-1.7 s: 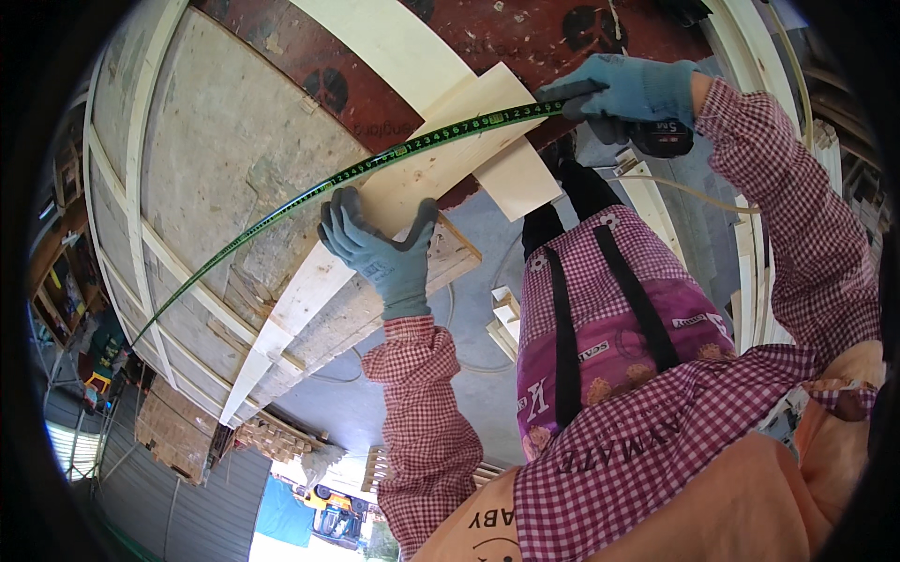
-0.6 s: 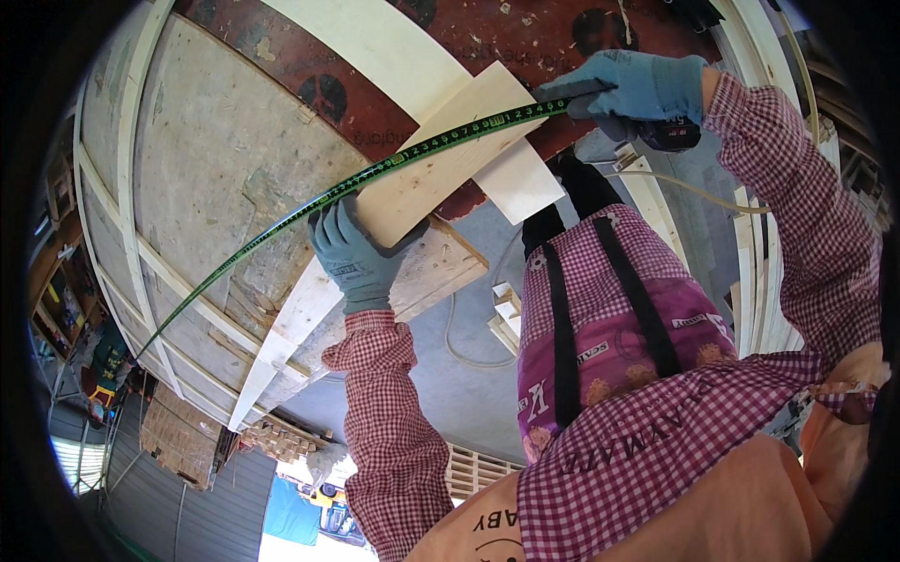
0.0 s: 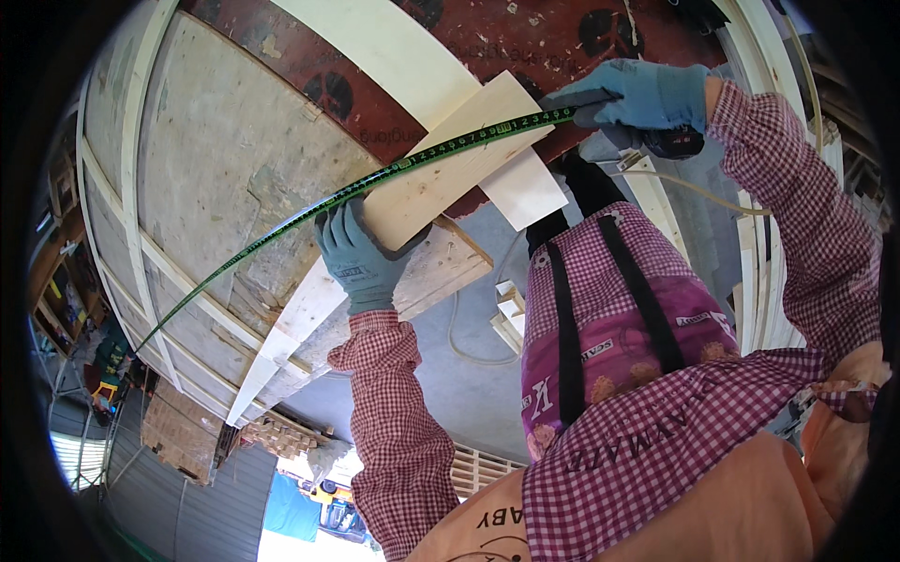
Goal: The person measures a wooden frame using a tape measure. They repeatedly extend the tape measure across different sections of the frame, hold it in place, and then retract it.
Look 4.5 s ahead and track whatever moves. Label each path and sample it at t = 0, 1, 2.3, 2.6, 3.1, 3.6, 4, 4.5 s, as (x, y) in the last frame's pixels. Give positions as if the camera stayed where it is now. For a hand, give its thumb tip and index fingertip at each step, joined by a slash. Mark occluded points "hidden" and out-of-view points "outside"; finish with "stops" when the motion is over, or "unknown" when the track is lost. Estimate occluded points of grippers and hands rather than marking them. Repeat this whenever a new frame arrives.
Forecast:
black tape measure with green blade: (674, 142) (675, 143) (662, 144) (664, 144) (659, 146) (656, 147) stops
right hand: (592, 119)/(557, 103) (585, 125)/(558, 110) (581, 126)/(539, 107) (575, 125)/(542, 110) (576, 134)/(544, 120) (571, 131)/(537, 116) (564, 125)/(533, 107) (558, 125)/(529, 111)

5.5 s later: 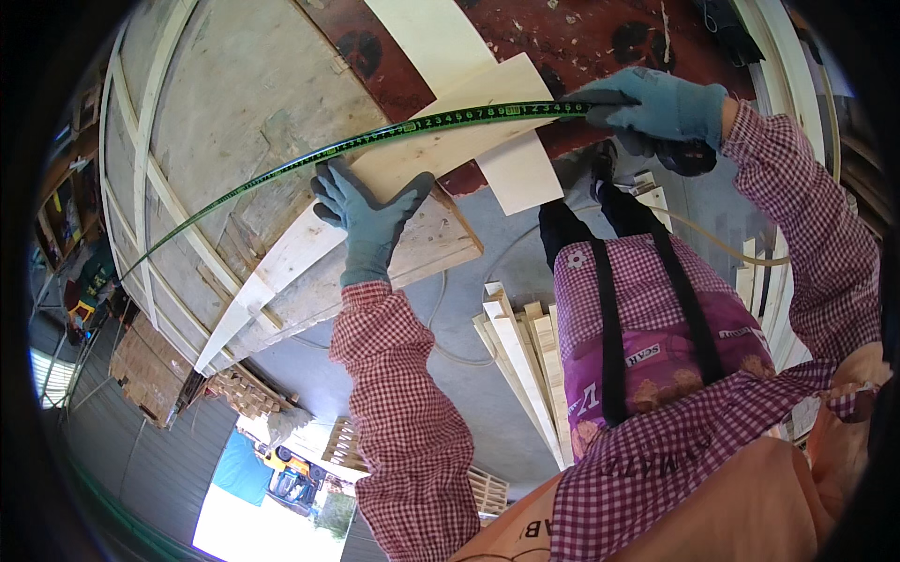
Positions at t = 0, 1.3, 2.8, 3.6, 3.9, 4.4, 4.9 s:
black tape measure with green blade: (686, 156) (687, 155) (689, 142) (702, 127) (742, 249) (379, 420) (340, 441)
left hand: (428, 188)/(323, 164) (431, 178)/(329, 159) (444, 170)/(339, 150) (456, 141)/(365, 120) (382, 205)/(343, 195) (402, 417)/(406, 392) (319, 440)/(326, 423)
right hand: (599, 114)/(569, 92) (609, 118)/(576, 101) (607, 110)/(582, 99) (639, 96)/(609, 87) (675, 230)/(651, 212) (341, 411)/(354, 406) (322, 431)/(332, 417)

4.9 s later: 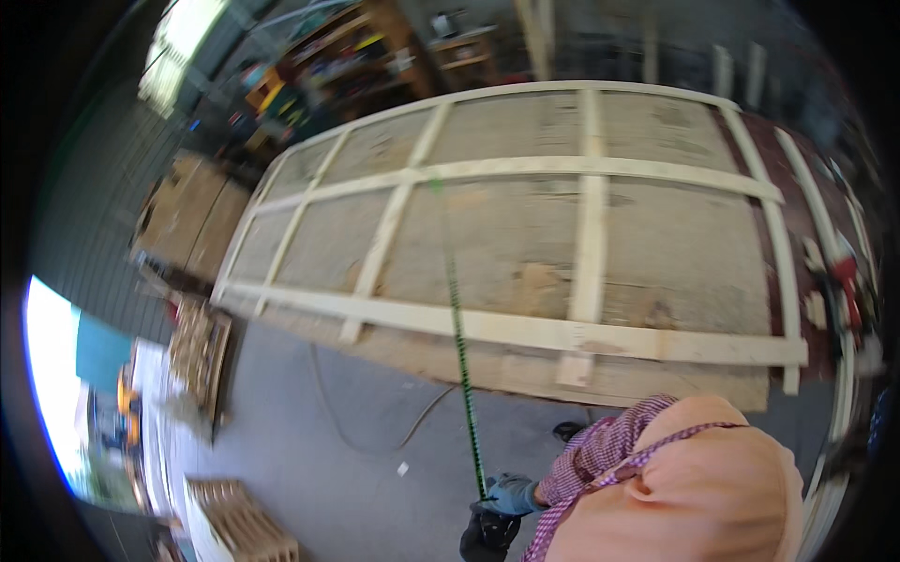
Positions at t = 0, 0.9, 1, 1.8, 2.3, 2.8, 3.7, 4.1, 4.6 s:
black tape measure with green blade: (491, 531) (290, 492) (278, 480) (202, 387) (191, 342) (208, 291) (224, 273) stops
left hand: (468, 512)/(495, 501) (291, 482)/(297, 484) (280, 480)/(286, 481) (204, 383)/(206, 383) (194, 339)/(195, 338) (210, 286)/(214, 287) (227, 269)/(229, 272) stops
right hand: (474, 505)/(484, 502) (331, 356)/(329, 364) (330, 325)/(332, 332) (220, 321)/(223, 322) (221, 291)/(224, 296) (235, 261)/(240, 263) (225, 312)/(229, 313) stops

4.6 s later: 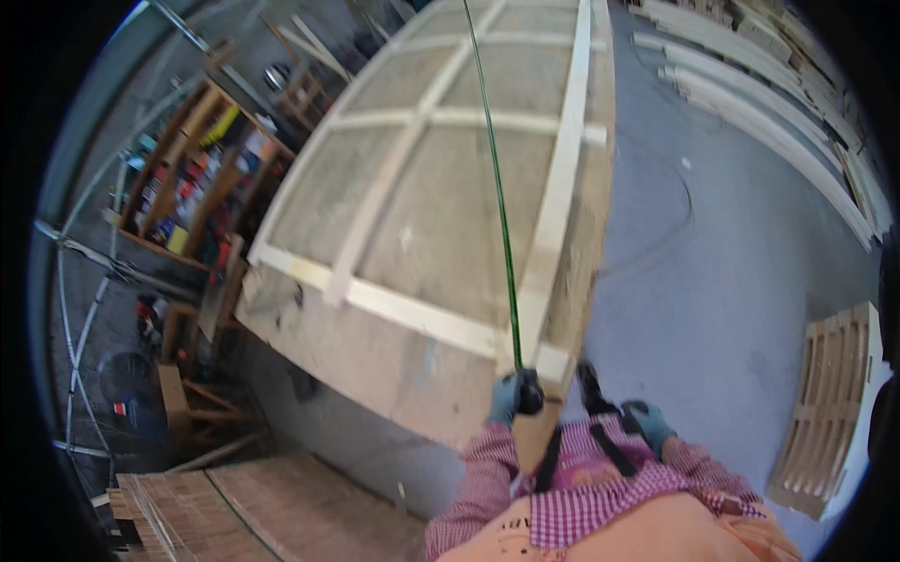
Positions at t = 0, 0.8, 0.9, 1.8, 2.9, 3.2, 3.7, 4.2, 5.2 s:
black tape measure with green blade: (529, 393) (542, 428) (544, 432) (530, 435) (519, 436) stops
left hand: (525, 369)/(532, 370) (536, 396)/(549, 398) (537, 400)/(549, 402) (470, 374)/(475, 358) (472, 374)/(478, 355) (478, 369)/(480, 337) (480, 358)/(486, 311) stops
right hand: (627, 408)/(622, 405) (550, 385)/(544, 378) (540, 387)/(532, 385) (536, 399)/(536, 386) (530, 404)/(535, 388) (531, 401)/(535, 387) stops

